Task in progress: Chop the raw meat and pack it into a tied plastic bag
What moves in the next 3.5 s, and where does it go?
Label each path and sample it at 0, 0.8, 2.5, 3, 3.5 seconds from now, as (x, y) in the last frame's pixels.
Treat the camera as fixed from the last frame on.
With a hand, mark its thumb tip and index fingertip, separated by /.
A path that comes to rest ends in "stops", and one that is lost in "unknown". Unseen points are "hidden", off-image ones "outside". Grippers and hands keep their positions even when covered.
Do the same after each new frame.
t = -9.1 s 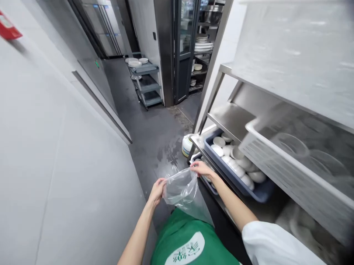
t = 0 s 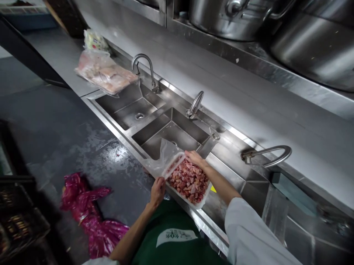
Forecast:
clear plastic bag: (165, 158) (169, 164) (182, 158) (177, 158) (177, 153)
left hand: (165, 181)/(166, 183) (169, 188)/(171, 187) (175, 172)/(174, 172) (163, 165)/(164, 168) (171, 163)/(172, 166)
right hand: (186, 157)/(185, 157) (188, 159)/(187, 160) (204, 158)/(201, 162) (199, 183)/(202, 169) (200, 189)/(198, 173)

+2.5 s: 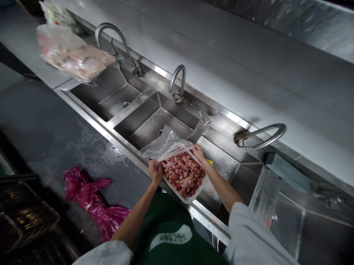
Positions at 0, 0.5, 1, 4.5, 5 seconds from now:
clear plastic bag: (167, 146) (161, 146) (160, 142) (157, 127) (155, 128)
left hand: (159, 161)/(158, 161) (146, 155)/(148, 158) (155, 152)/(157, 155) (146, 120)/(149, 125) (145, 123)/(148, 125)
right hand: (190, 145)/(188, 148) (184, 170)/(188, 156) (186, 176)/(185, 160) (172, 130)/(172, 128) (167, 133)/(165, 133)

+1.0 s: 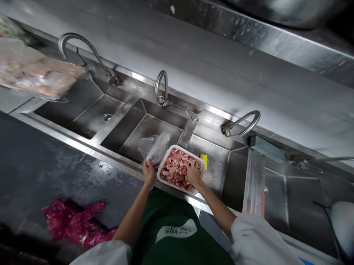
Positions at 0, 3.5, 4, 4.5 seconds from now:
clear plastic bag: (155, 148) (148, 134) (146, 135) (140, 136)
left hand: (152, 160)/(154, 162) (135, 130)/(138, 133) (135, 132)/(137, 134) (130, 137)/(130, 137)
right hand: (187, 175)/(182, 161) (163, 134)/(163, 132) (159, 138)/(157, 138) (145, 137)/(142, 135)

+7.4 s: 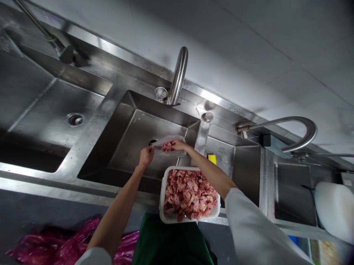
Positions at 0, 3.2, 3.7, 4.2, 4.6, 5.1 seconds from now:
clear plastic bag: (168, 146) (166, 139) (166, 142) (173, 147) (173, 147) (175, 150)
left hand: (155, 146)/(155, 152) (166, 141)/(166, 141) (159, 153)/(161, 152) (168, 157)/(171, 152) (170, 157)/(174, 148) (163, 150)/(159, 151)

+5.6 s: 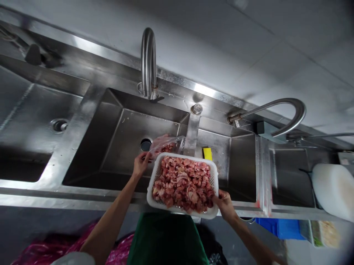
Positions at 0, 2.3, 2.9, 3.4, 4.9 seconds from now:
double handful of chopped meat: hidden (209, 189) (178, 145) (163, 142) hidden
left hand: (151, 152)/(151, 155) (209, 196)/(209, 180) (182, 143)/(180, 138) (164, 138)/(163, 137) (200, 250)/(197, 253)
right hand: (209, 197)/(212, 202) (217, 188)/(211, 179) (183, 136)/(181, 140) (163, 134)/(163, 135) (245, 258)/(235, 256)

